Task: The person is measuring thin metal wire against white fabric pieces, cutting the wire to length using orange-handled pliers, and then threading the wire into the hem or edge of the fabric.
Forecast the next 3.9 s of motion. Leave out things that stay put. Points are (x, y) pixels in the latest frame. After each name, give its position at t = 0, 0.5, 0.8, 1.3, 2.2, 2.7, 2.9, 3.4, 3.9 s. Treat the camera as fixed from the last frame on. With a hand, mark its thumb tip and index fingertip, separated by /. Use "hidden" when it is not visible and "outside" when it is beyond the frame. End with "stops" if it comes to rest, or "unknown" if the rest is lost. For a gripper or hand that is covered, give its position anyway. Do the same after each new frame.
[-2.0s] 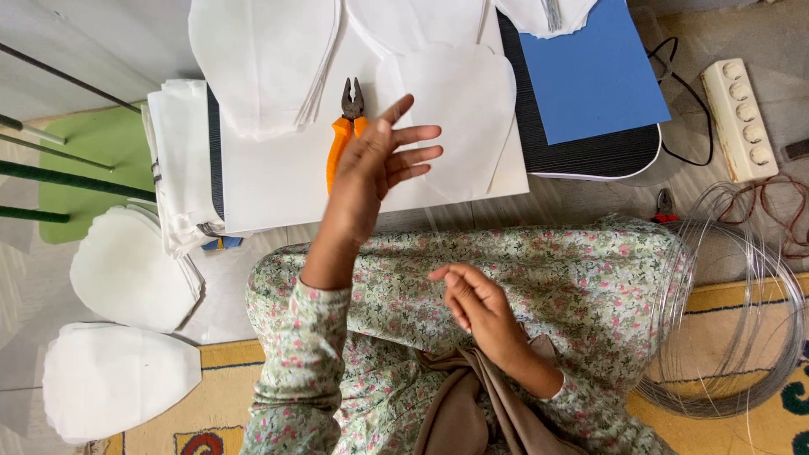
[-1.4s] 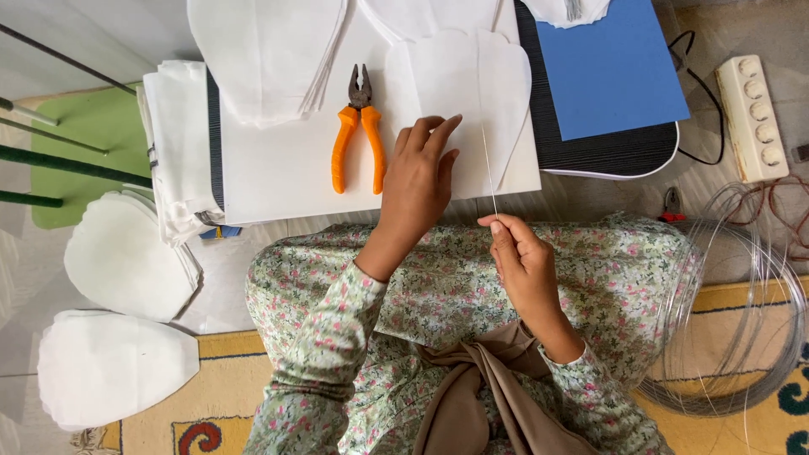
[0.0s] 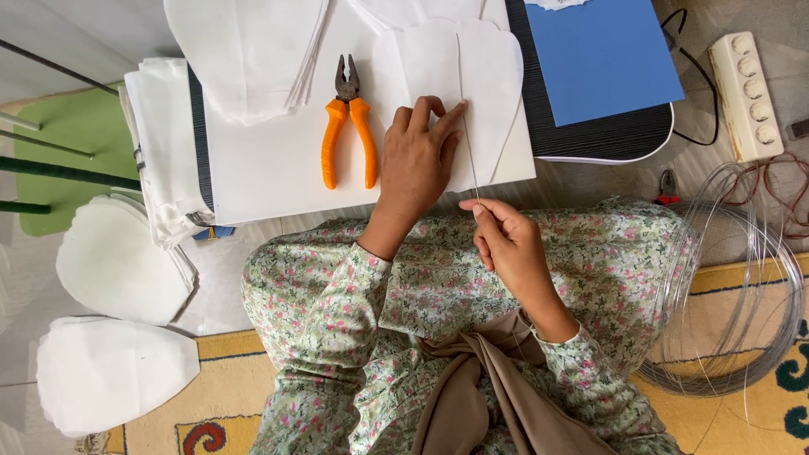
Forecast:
left hand: (454, 131)/(461, 106) (459, 127)/(462, 104) (464, 123)/(464, 98) (467, 124)/(459, 101) (467, 123)/(464, 90) (467, 124)/(466, 91) stops

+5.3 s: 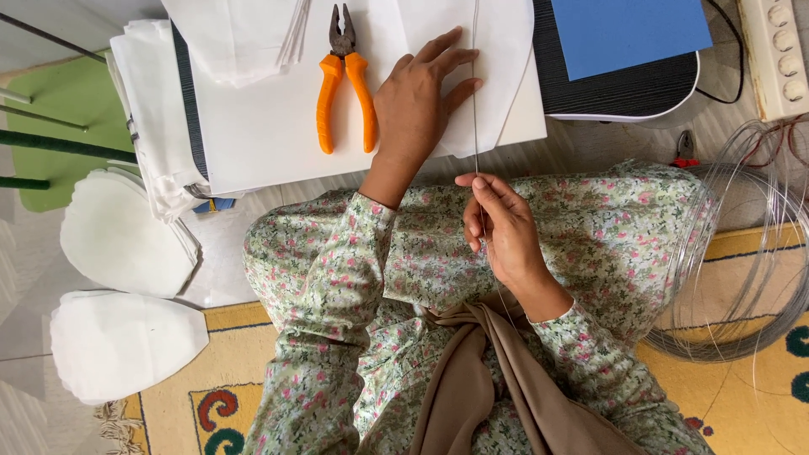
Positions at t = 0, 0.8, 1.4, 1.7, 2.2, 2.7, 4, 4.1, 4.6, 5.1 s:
left hand: (477, 79)/(470, 58) (486, 119)/(473, 58) (486, 120)/(471, 60) (486, 120)/(471, 59) (486, 120)/(471, 59) (487, 120)/(471, 59) (480, 122)/(468, 59) (480, 122)/(460, 58) (454, 186)/(443, 179) (480, 175)/(492, 173)
right hand: (476, 184)/(458, 183) (479, 186)/(459, 184) (482, 188)/(462, 189) (486, 184)/(471, 194) (482, 181)/(471, 195) (485, 180)/(473, 196) (465, 46)/(497, 22) (465, 45)/(498, 24) (465, 43)/(511, 28) (464, 42)/(500, 14)

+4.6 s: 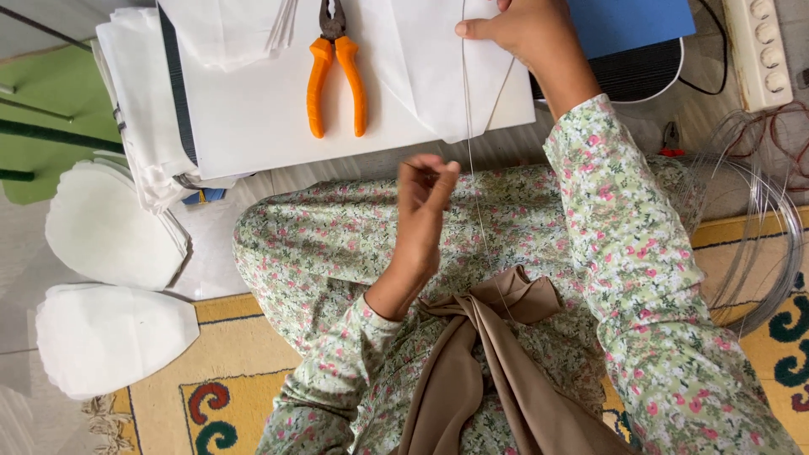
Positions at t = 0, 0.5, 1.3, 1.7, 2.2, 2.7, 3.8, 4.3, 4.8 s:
left hand: (452, 170)/(441, 163) (477, 161)/(488, 159) (477, 163)/(483, 161) (477, 164)/(482, 162) (478, 164)/(482, 164) (475, 164)/(479, 163) stops
right hand: (461, 31)/(508, 16) (461, 29)/(496, 2) (461, 28)/(490, 5) (464, 28)/(487, 14) (462, 28)/(489, 5) (461, 28)/(490, 2) (463, 28)/(497, 6) stops

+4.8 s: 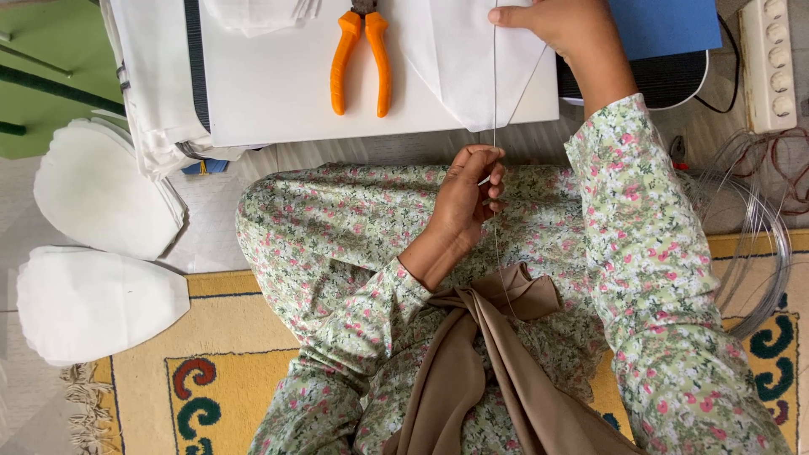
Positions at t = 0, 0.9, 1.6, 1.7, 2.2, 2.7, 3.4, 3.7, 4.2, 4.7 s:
orange-handled pliers: (363, 30) (363, 30) (347, 11) (355, 6) (777, 101) (642, 208) (627, 207) (624, 206) (612, 203) (608, 200)
thin metal wire: (494, 119) (494, 121) (503, 104) (508, 87) (548, 113) (585, 126) (600, 140) (602, 144) (596, 144) (601, 149)
left hand: (496, 153)/(497, 156) (495, 154)/(495, 155) (510, 162)/(511, 164) (510, 157)/(510, 159) (531, 168)/(540, 175) (549, 182)/(551, 195) (561, 189)/(570, 199) (566, 190)/(571, 199) (560, 189)/(564, 199) (561, 190)/(557, 203)
right hand: (492, 17)/(532, 7) outside (328, 61)/(360, 36) (351, 21)/(383, 16) (686, 147)/(706, 123) (610, 231)/(619, 205) (595, 223)/(630, 211) (594, 225)/(625, 223) (588, 223)/(649, 232) (597, 217)/(629, 217)

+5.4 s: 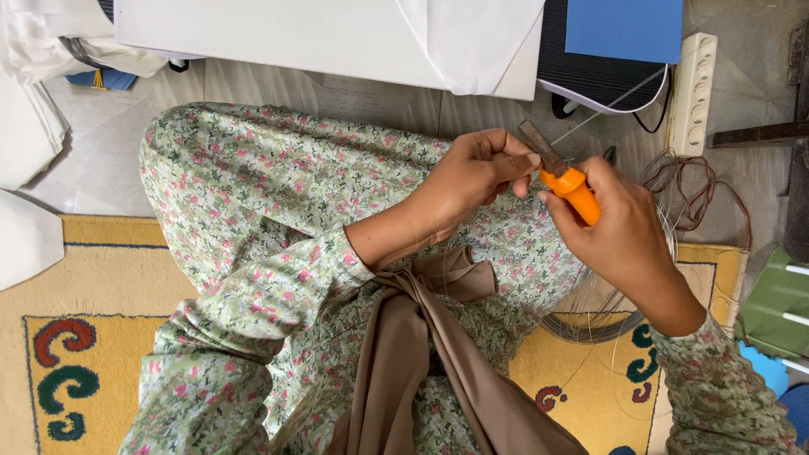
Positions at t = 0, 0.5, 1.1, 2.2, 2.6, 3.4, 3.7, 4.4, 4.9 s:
orange-handled pliers: (565, 179) (543, 179) (542, 178) (610, 141) (642, 56) (603, 80) stops
thin metal wire: (582, 125) (573, 118) (572, 111) (522, 90) (517, 47) (415, 17) outside outside outside
white fabric petal: (470, 33) (470, 33) (470, 33) (470, 33) (470, 33) outside outside outside outside
left hand: (536, 158)/(534, 168) (521, 163)/(525, 168) (517, 164)/(520, 173) (499, 147)/(507, 155) (478, 164)/(488, 167) (398, 159)/(408, 163) (393, 143)/(399, 146) (372, 117)/(377, 120) (381, 125)/(390, 127)
right hand: (546, 198)/(586, 196) (527, 190)/(528, 180) (522, 185)/(528, 179) (591, 166)/(582, 141) (620, 62)/(615, 52) outside outside outside outside

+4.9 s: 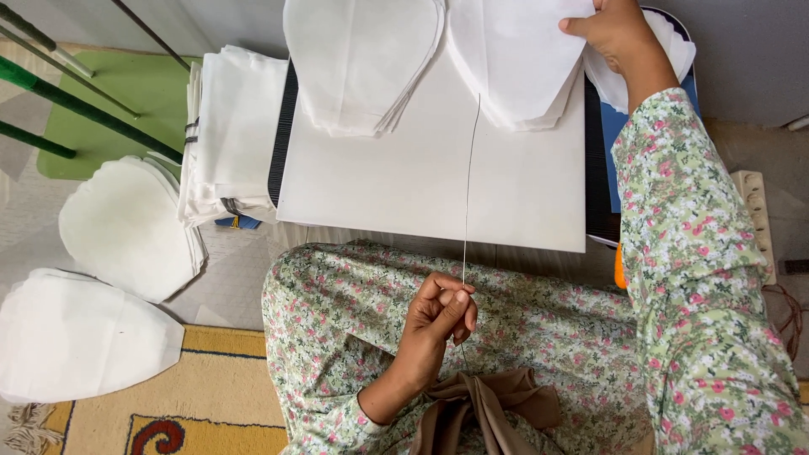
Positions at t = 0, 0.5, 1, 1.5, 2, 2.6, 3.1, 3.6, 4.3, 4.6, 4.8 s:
thin metal wire: (468, 202) (471, 204) (483, 216) (500, 220) (601, 267) (576, 305) (536, 304) (548, 274) (567, 252) (562, 260) (553, 266)
white fabric petal: (518, 40) (515, 58) stops
left hand: (463, 295)/(470, 296) (468, 299)/(473, 299) (479, 315)/(484, 317) (496, 319)/(502, 320) (573, 326)/(586, 318) (578, 350)/(588, 338) (541, 318)/(536, 305) (546, 303)/(539, 291) (559, 250)/(557, 237) (550, 232)/(548, 220) (543, 233)/(543, 213)
right hand: (561, 23)/outside (536, 99)/(526, 79) (542, 127)/(536, 117) (535, 133)/(537, 110) (614, 260)/(604, 255) (572, 305)/(578, 295) (549, 328)/(541, 300) (584, 275)/(568, 269) (595, 246)/(590, 237) (560, 251)/(558, 226) (555, 252)/(560, 232)

